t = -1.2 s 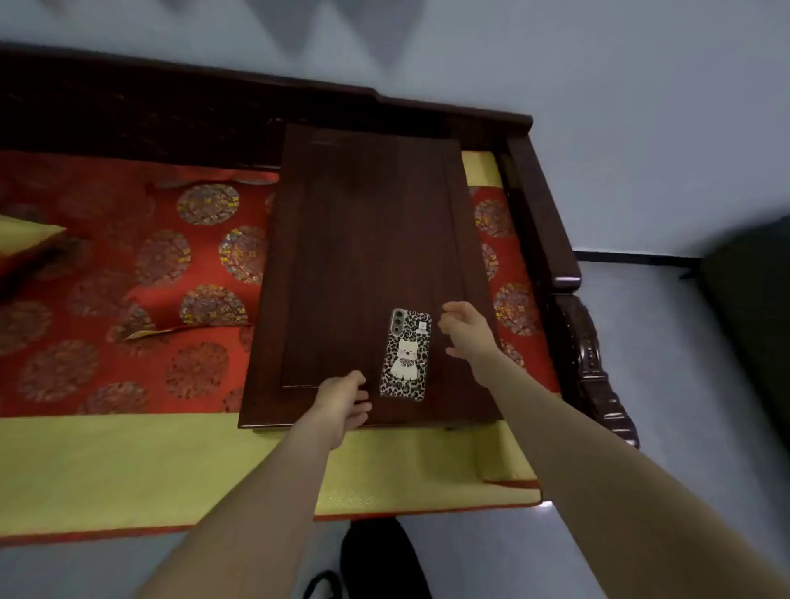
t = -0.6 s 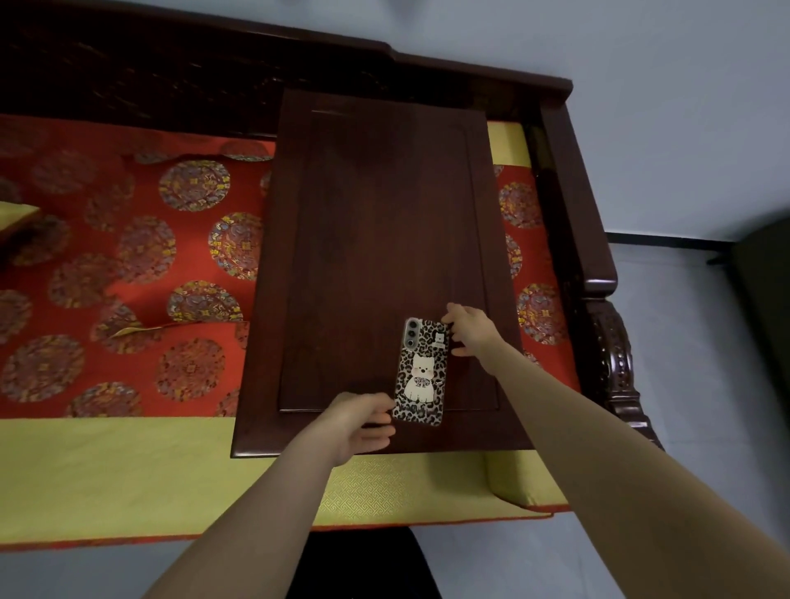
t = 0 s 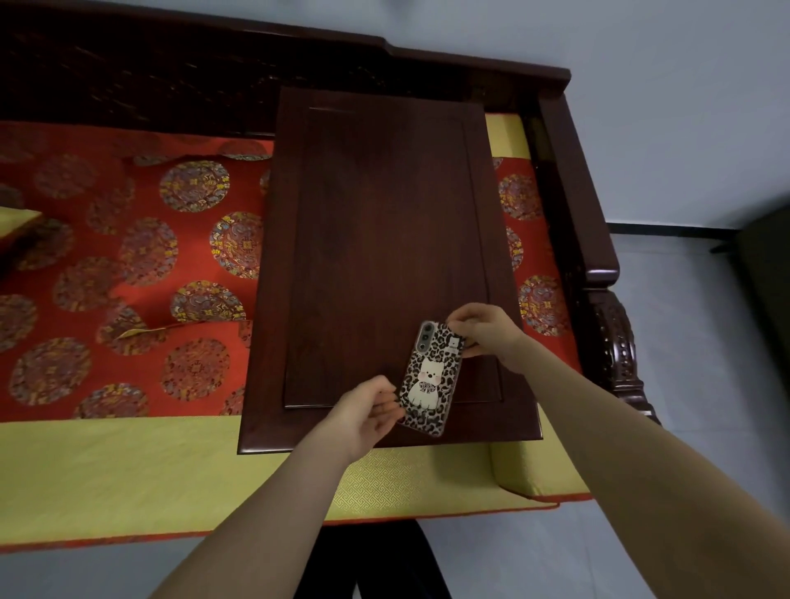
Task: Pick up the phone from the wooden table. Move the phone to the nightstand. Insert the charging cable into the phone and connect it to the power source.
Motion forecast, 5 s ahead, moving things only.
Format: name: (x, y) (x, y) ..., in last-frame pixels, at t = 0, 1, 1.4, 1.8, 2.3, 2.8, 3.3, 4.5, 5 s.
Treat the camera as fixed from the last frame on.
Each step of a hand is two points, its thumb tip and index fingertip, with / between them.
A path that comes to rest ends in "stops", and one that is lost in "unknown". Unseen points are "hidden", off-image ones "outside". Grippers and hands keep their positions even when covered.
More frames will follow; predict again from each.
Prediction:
phone in leopard-print case: (431, 378) outside outside hidden hidden hidden hidden outside outside
left hand: (395, 389)/(401, 398) outside unknown
right hand: (452, 327)/(450, 328) outside outside unknown

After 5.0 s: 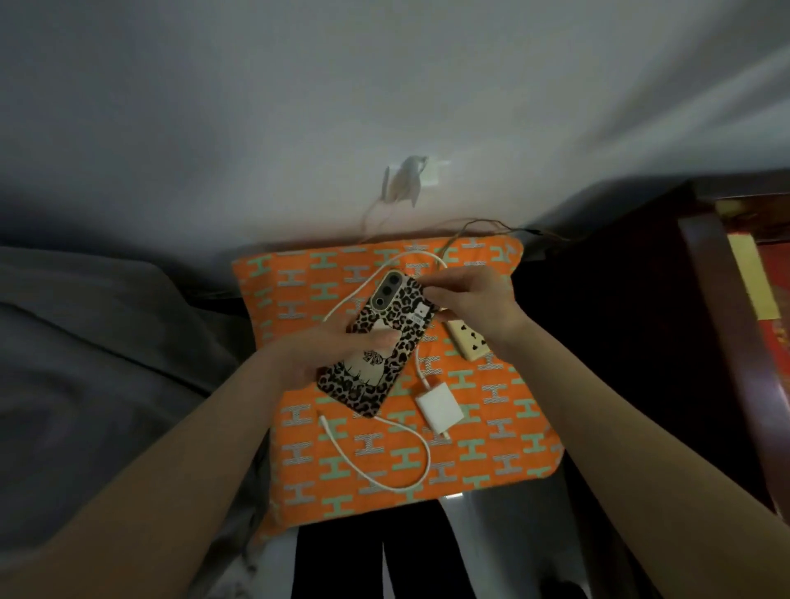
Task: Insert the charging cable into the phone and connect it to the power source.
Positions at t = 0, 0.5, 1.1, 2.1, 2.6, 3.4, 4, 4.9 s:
phone in leopard-print case: (377, 343) (297, 332) (314, 341) (317, 334) (265, 362) (363, 366) stops
white charging cable: (358, 290) (358, 290) (361, 278) (363, 280) (326, 304) (394, 294) (497, 262) (430, 214)
white charger adapter: (439, 409) (439, 409) hidden hidden (427, 403) (529, 337) (530, 326) (469, 313)
left hand: (401, 342)/(396, 331) (310, 321)/(312, 324) (326, 324)/(332, 330) (331, 322)/(323, 322) (277, 351)/(270, 347) (373, 371)/(363, 336) (442, 322)/(485, 287) (437, 314)/(453, 283)
right hand: (426, 290)/(415, 285) (313, 422)/(325, 432) (385, 378)/(376, 373) (368, 384)/(369, 391) (403, 418)/(439, 374) (546, 320)/(519, 320) (532, 325)/(538, 313) (459, 319)/(473, 309)

